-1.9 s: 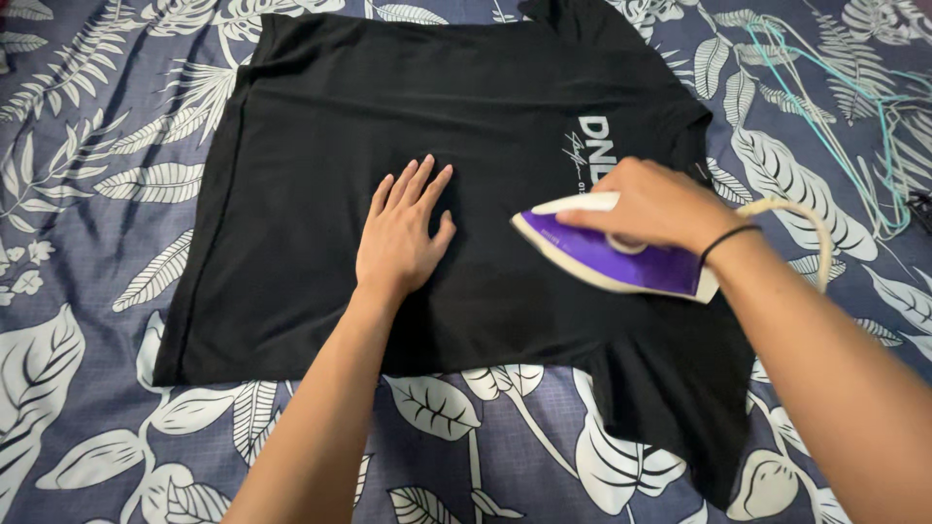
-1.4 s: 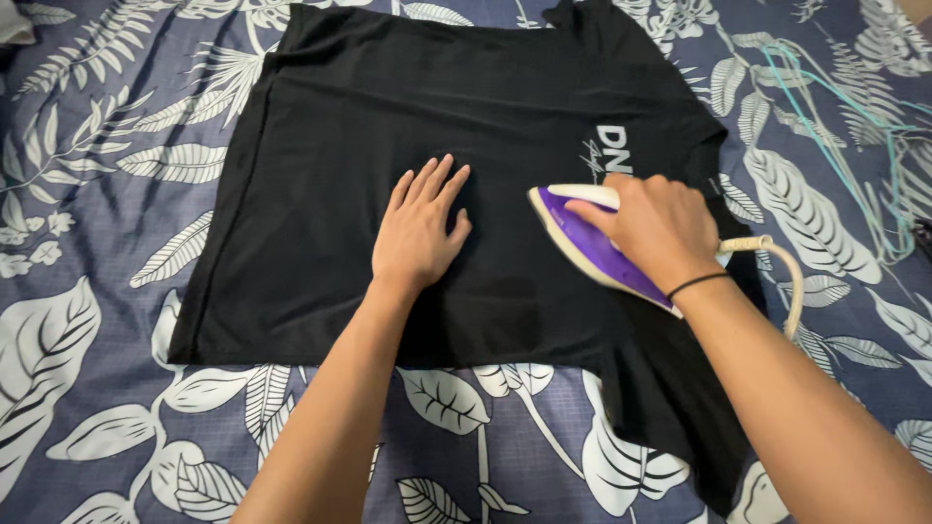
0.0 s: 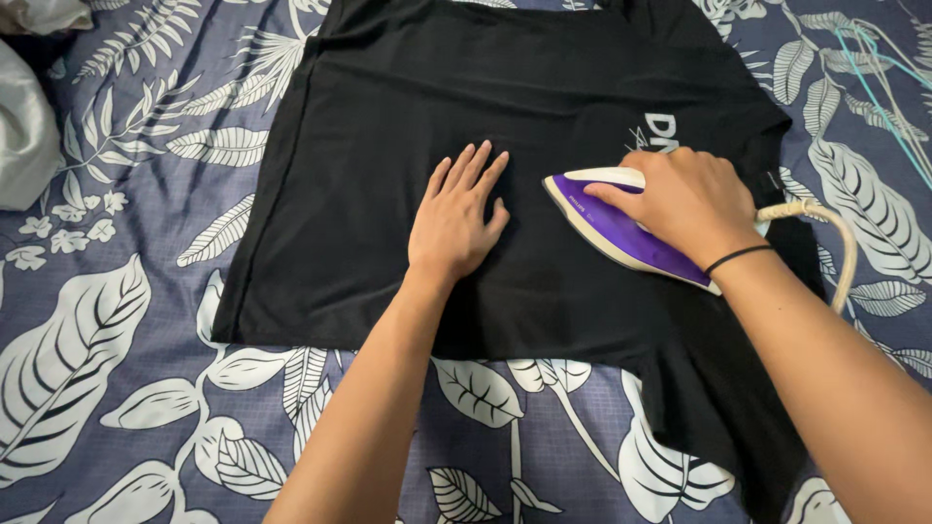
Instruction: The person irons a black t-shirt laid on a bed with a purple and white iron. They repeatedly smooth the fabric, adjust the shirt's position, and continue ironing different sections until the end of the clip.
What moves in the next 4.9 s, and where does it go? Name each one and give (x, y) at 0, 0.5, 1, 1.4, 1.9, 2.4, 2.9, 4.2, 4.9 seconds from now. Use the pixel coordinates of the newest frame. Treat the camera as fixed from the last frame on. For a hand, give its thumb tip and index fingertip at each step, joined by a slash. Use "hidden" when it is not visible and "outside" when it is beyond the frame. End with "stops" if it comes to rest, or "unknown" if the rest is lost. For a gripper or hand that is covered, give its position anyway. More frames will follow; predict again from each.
purple and white iron: (635, 226) (624, 167) (647, 182) (632, 210) (623, 193) (573, 177) (487, 163) (531, 259) (498, 147)
left hand: (500, 203)/(502, 151) (501, 202)/(501, 150) (502, 203)/(502, 150) (500, 202)/(496, 151) (499, 206)/(493, 155) (382, 199)/(364, 139) (319, 217)/(291, 159) (314, 202)/(283, 145) (299, 104)/(307, 76)
right hand: (591, 193)/(625, 179) (586, 119)/(633, 113) (596, 138)/(644, 149) (583, 180)/(621, 173) (580, 142)/(625, 149) (521, 140)/(553, 143) (425, 131)/(464, 132) (478, 231)/(529, 216) (448, 116)/(498, 102)

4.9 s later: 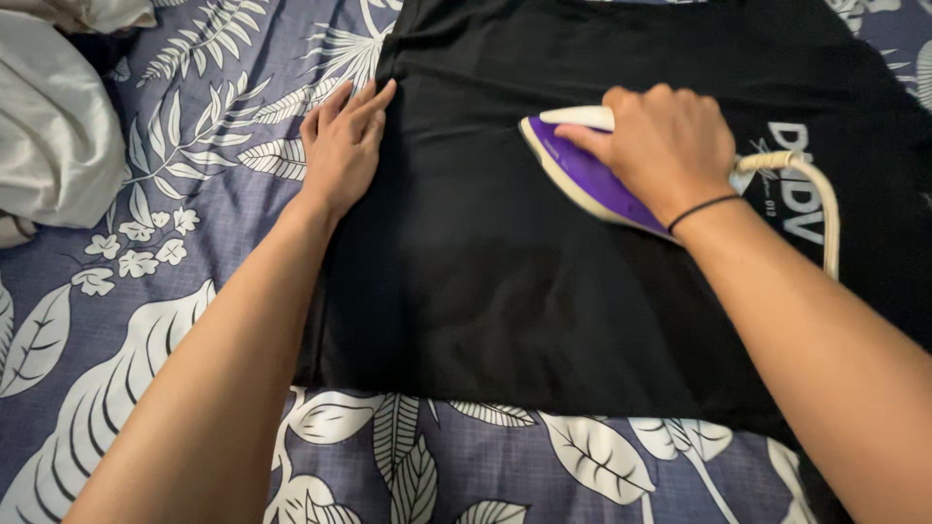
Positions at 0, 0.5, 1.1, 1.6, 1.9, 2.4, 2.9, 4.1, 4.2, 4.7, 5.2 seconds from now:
purple and white iron: (615, 170) (612, 176) (568, 261) (518, 167) (520, 141) (497, 243) (463, 218) (565, 189) (614, 201) (597, 227) (592, 237)
left hand: (381, 115)/(389, 83) (384, 165)/(376, 109) (355, 221)/(326, 158) (343, 219)/(351, 169) (346, 218)/(357, 172) (347, 222)/(341, 168) (347, 224)/(347, 165) (352, 221)/(346, 160) (350, 219)/(342, 162) (388, 227)/(385, 170) (408, 217)/(398, 176)
right hand: (558, 134)/(616, 117) (553, 128)/(609, 136) (503, 243)/(555, 215) (465, 135)/(517, 106) (470, 97)/(526, 90) (422, 227)/(470, 209) (404, 197)/(458, 170) (497, 162)/(540, 144) (548, 172)/(589, 160) (522, 196)/(603, 209) (522, 217)/(579, 191)

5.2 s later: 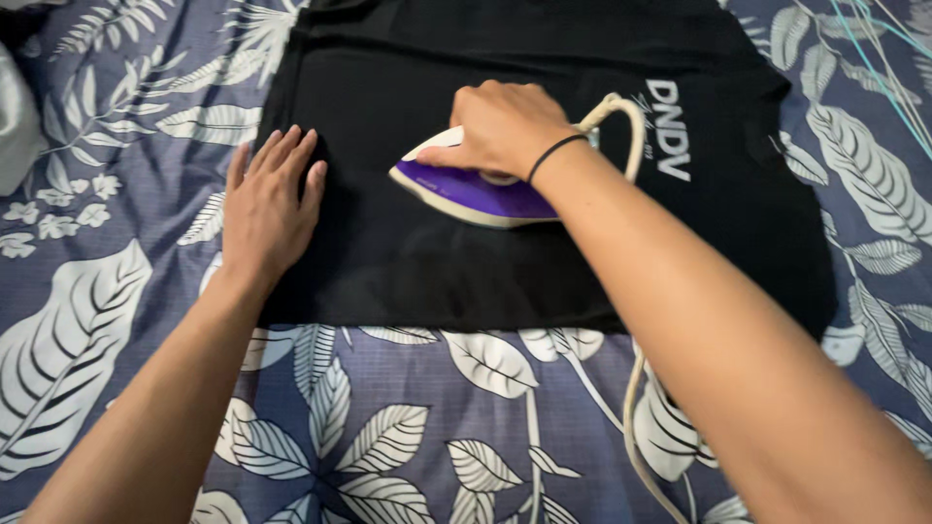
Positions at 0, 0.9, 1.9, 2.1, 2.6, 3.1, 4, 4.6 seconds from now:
purple and white iron: (485, 182) (779, 212) (796, 244) (805, 213) (824, 258) (816, 310) (745, 160) (757, 230)
black t-shirt with white logo: (513, 138) (513, 138) (543, 151) (549, 148) (577, 150) (530, 138) stops
left hand: (323, 170)/(311, 134) (625, 295)/(644, 241) (732, 318)/(704, 272) (716, 365)/(737, 305) (717, 356)/(742, 301) (690, 244)/(690, 190) (597, 176)/(594, 121) (600, 181)/(595, 124)
right hand: (421, 164)/(474, 144) (719, 175)/(758, 182) (750, 197)/(805, 191) (761, 159)/(821, 165) (772, 207)/(815, 227) (771, 261)/(819, 261) (713, 108)/(758, 112) (705, 197)/(736, 206)

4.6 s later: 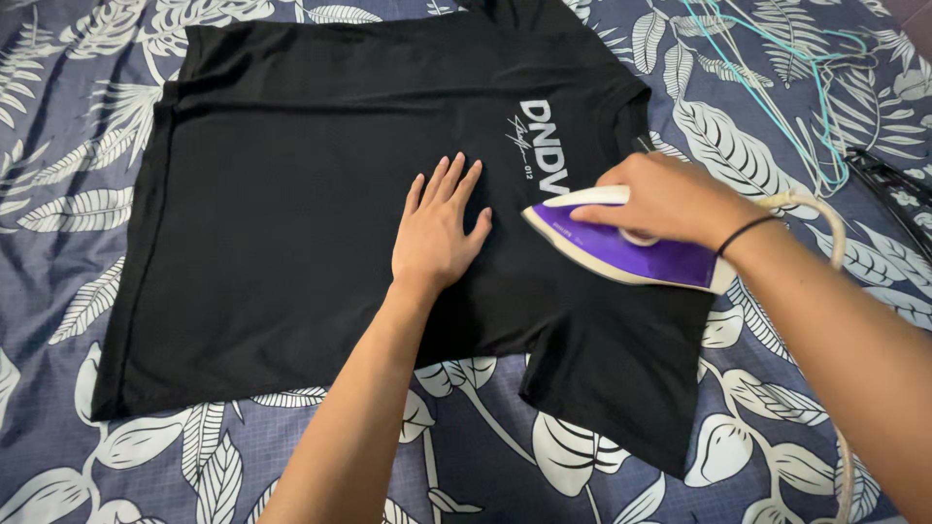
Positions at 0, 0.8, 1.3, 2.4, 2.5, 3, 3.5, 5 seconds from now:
purple and white iron: (633, 242) (567, 165) (613, 172) (647, 205) (649, 207) (620, 218) (530, 239) (416, 297)
left hand: (488, 213)/(474, 159) (489, 214)/(468, 158) (486, 214)/(465, 157) (474, 211)/(457, 158) (470, 214)/(455, 159) (322, 218)/(294, 163) (215, 253)/(172, 200) (181, 278)/(142, 234)
right hand: (580, 218)/(614, 220) (531, 129)/(565, 116) (570, 131)/(605, 125) (598, 170)/(641, 163) (594, 174)/(635, 159) (561, 191)/(606, 201) (465, 216)/(518, 222) (348, 299)/(409, 284)

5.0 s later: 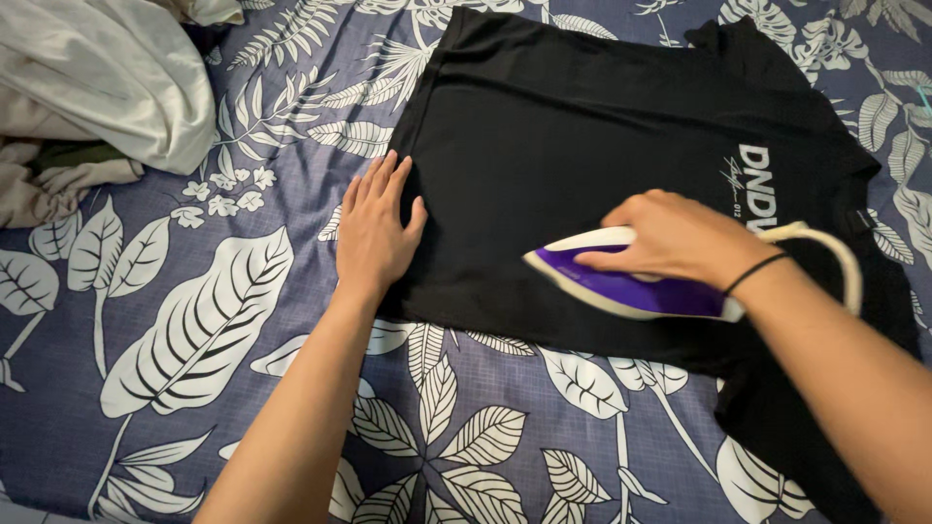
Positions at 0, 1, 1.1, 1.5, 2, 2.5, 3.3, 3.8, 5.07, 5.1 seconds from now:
purple and white iron: (635, 277) (487, 220) (482, 203) (482, 167) (482, 220) (470, 166) (588, 211) (467, 270) (641, 266) (638, 264)
left hand: (419, 203)/(403, 158) (404, 203)/(401, 163) (404, 204)/(403, 162) (406, 205)/(401, 162) (401, 206)/(391, 156) (403, 207)/(396, 159) (402, 202)/(403, 161) (394, 198)/(408, 168) (538, 222)/(536, 175) (540, 222)/(537, 176)
right hand: (576, 259)/(622, 264) (449, 200)/(495, 185) (445, 183)/(492, 168) (440, 136)/(488, 129) (430, 202)/(476, 185) (430, 134)/(473, 124) (536, 188)/(565, 187) (405, 263)/(444, 232) (591, 239)/(639, 231) (590, 235)/(638, 229)

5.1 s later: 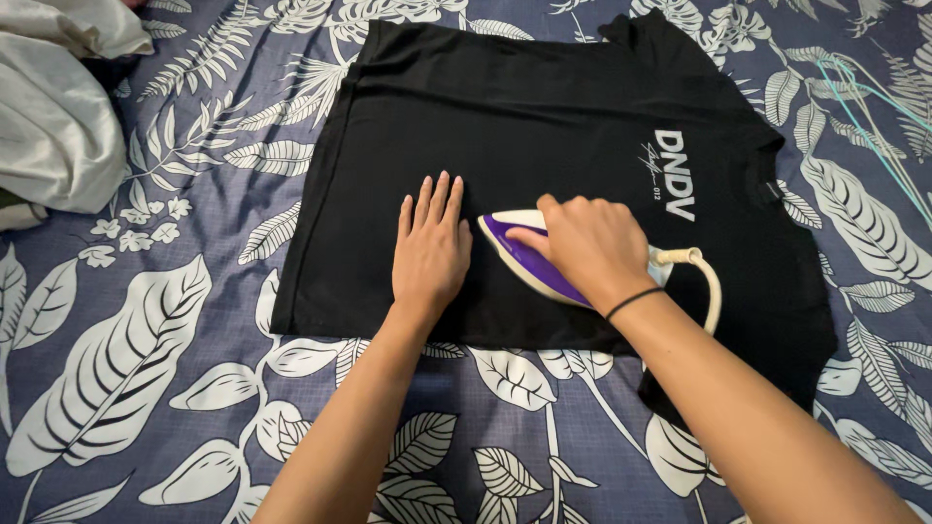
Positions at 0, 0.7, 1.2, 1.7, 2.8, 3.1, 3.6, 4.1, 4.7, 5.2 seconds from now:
purple and white iron: (558, 258) (547, 218) (601, 276) (570, 217) (677, 270) (669, 259) (647, 199) (717, 210) (712, 250) (717, 183)
left hand: (465, 225)/(456, 180) (466, 223)/(455, 178) (481, 223)/(471, 176) (507, 209)/(498, 165) (526, 212)/(521, 168) (581, 219)/(577, 173) (588, 220)/(582, 174) (587, 218)/(581, 172) (636, 232)/(631, 185) (642, 228)/(637, 181)
right hand: (508, 234)/(555, 223) (505, 178)/(551, 181) (553, 234)/(587, 234) (531, 177)/(560, 172) (632, 227)/(661, 242) (630, 217)/(664, 211) (621, 158)/(652, 152) (687, 163)/(709, 169) (679, 204)/(716, 203) (693, 139)/(726, 137)

